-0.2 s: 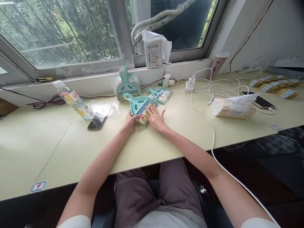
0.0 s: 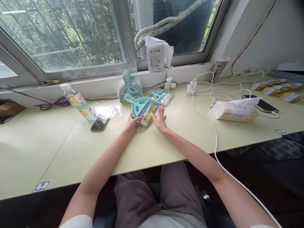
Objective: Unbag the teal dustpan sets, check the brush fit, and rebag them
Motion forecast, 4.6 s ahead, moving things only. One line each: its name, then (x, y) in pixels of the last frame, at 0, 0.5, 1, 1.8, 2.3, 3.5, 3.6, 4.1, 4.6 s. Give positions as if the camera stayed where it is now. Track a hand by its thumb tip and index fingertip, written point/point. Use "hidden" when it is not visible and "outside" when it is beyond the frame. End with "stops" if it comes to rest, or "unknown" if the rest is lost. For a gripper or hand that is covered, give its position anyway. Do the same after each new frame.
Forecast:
teal dustpan and brush set: (143, 109) (146, 109) (145, 110) (147, 111) (151, 110) (162, 104) (163, 104) (161, 104) (151, 112)
colorful paper label card: (149, 115) (150, 113) (151, 113) (152, 112) (155, 112) (166, 106) (166, 107) (165, 107) (158, 111)
clear plastic bag: (108, 111) (108, 111) (108, 111) (108, 112) (109, 102) (142, 118) (139, 118) (130, 119) (118, 117)
left hand: (143, 117)/(138, 111) (143, 116)/(140, 111) (143, 117)/(141, 113) (120, 117)/(120, 114) (105, 109)/(107, 102) (147, 123)/(144, 126) (142, 122)/(143, 120) (135, 120)/(137, 121) (127, 112)/(127, 112)
right hand: (151, 113)/(157, 105) (152, 112)/(151, 113) (152, 113)/(151, 113) (153, 114)/(152, 113) (155, 114)/(156, 113) (167, 108)/(166, 107) (167, 108)/(166, 107) (166, 108)/(165, 106) (159, 113)/(157, 111)

